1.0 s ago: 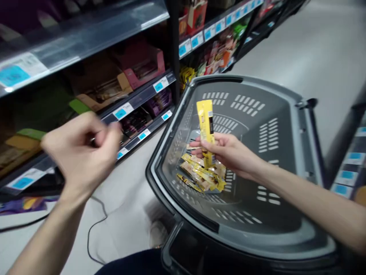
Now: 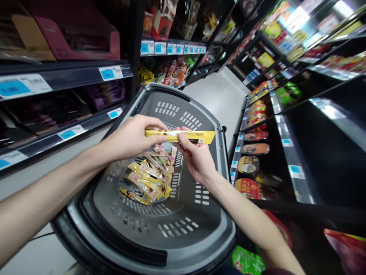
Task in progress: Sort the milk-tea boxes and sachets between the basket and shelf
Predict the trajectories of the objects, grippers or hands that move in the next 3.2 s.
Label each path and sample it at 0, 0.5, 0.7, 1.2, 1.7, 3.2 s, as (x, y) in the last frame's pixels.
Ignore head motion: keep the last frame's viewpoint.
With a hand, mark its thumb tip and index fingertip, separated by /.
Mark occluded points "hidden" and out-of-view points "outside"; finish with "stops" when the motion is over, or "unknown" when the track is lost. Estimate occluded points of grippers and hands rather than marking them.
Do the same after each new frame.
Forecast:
long yellow sachet: (181, 137) (183, 138) (183, 137) (182, 137) (184, 138) (188, 141)
left hand: (170, 142)/(168, 135) (169, 136)/(168, 132) (171, 139)/(167, 130) (171, 140)/(165, 132) (170, 140)/(166, 134) (165, 132)/(167, 138)
right hand: (180, 134)/(182, 129) (176, 142)/(180, 128) (177, 140)/(180, 133) (178, 136)/(179, 134) (179, 136)/(180, 136) (176, 143)/(174, 143)

